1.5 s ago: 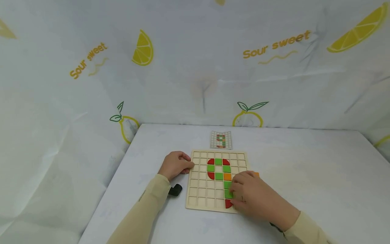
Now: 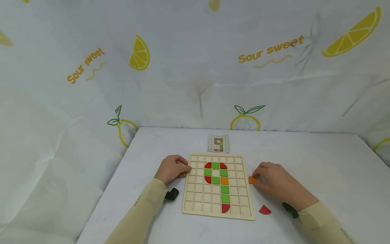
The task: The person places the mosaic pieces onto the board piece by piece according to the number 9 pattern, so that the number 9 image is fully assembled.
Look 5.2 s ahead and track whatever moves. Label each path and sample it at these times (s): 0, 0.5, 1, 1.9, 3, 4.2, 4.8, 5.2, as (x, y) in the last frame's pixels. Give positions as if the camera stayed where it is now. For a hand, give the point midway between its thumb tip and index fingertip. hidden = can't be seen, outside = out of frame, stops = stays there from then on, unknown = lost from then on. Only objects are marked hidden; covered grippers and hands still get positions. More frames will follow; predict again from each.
orange square mosaic tile: (252, 180) (253, 180) (236, 183) (216, 205) stops
red quarter-circle mosaic tile: (265, 210) (265, 210) (265, 210) hidden hidden (265, 209) (268, 210) (254, 202)
right hand: (259, 184) (258, 184) (241, 189) (223, 208) (223, 210) (267, 215) (276, 219) (262, 210)

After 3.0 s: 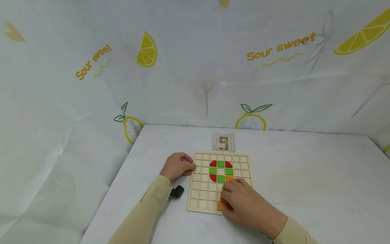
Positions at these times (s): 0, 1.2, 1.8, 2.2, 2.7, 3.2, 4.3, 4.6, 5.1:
red quarter-circle mosaic tile: hidden (271, 209) (274, 210) (260, 202) (233, 193) (214, 199) (213, 203) stops
right hand: (229, 208) (273, 215) (282, 219) (268, 210) (240, 199) (224, 205) (220, 206) stops

